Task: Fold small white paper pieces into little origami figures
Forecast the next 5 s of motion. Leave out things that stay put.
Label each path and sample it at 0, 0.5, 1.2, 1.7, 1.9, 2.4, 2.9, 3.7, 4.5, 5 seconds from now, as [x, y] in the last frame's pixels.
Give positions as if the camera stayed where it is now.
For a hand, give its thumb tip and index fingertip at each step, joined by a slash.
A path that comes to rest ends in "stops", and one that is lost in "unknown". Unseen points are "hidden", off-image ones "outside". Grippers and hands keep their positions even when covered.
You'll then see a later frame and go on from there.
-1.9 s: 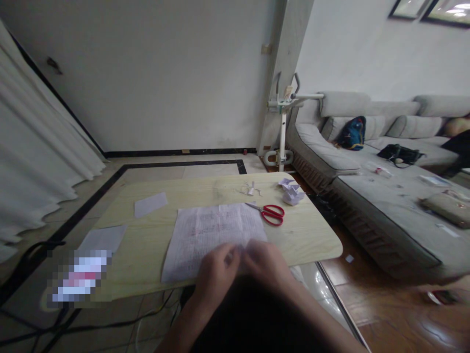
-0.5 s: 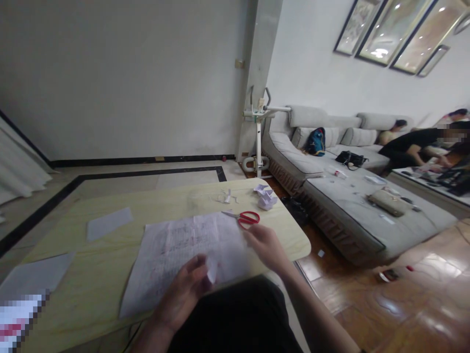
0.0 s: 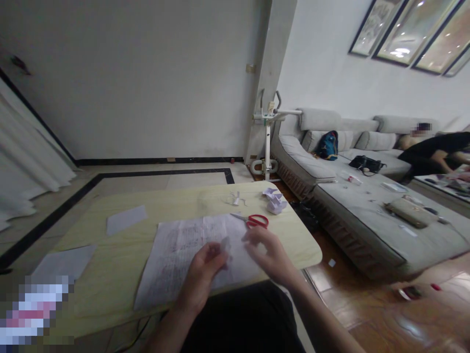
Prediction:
small folded white paper piece: [226, 248] [250, 232] [291, 210] [285, 208] [283, 209] [268, 220] [259, 222] [258, 224] [256, 231] [247, 238]
small folded white paper unit: hidden hidden [275, 207] [275, 205] [275, 204] [256, 214] [250, 223] [248, 223] [249, 230] [245, 236]
left hand: [228, 252]/[224, 250] [240, 248]/[244, 240] unknown
right hand: [249, 243]/[246, 241] [250, 238]/[251, 242] [291, 211]/[289, 214] [283, 212]/[283, 216] [283, 213]/[282, 217] [271, 220]/[268, 224] [261, 223]/[259, 227] [262, 229]/[261, 231] [261, 236]/[259, 238] [254, 247]/[252, 251]

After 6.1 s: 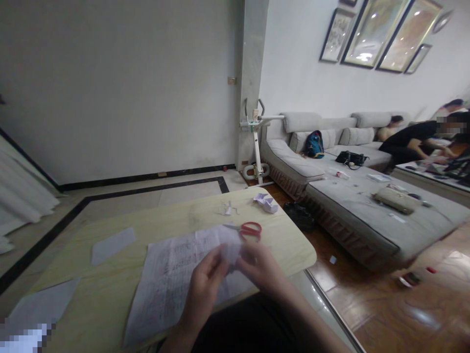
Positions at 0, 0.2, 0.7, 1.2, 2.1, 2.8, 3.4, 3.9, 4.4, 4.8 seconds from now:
small folded white paper piece: [232, 253] [232, 256] [224, 259] [219, 279] [226, 288] [225, 286] [225, 278] stops
small folded white paper unit: [227, 253] [227, 256] [219, 259] [215, 285] [216, 297] [215, 288] [219, 281] stops
left hand: [229, 257]/[229, 246] [230, 260]/[231, 247] [224, 263]/[226, 250] [212, 271]/[226, 264] [217, 285]/[230, 271] [220, 289]/[222, 267] [222, 281]/[223, 263] [217, 282]/[224, 263] [216, 284]/[223, 266] [217, 284]/[225, 268]
right hand: [238, 260]/[240, 265] [236, 261]/[237, 264] [232, 266]/[228, 266] [228, 276]/[221, 264] [225, 281]/[217, 280] [226, 290]/[223, 295] [228, 275]/[226, 282] [232, 277]/[230, 283] [230, 280]/[226, 282] [229, 280]/[230, 285]

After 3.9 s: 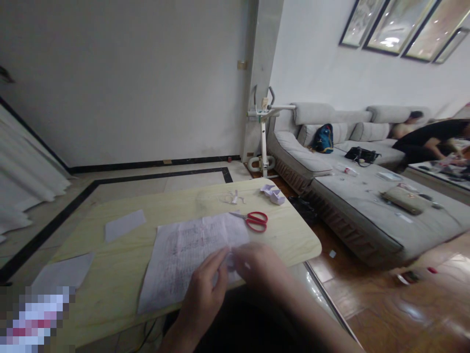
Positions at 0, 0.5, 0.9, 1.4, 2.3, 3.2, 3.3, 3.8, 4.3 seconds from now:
left hand: [225, 265]/[231, 249] [223, 267]/[230, 252] [224, 267]/[232, 253] [228, 260]/[231, 249] [231, 260]/[235, 252] [230, 260]/[239, 251] [230, 259]/[239, 250] [230, 256]/[237, 257] [232, 255]/[239, 256]

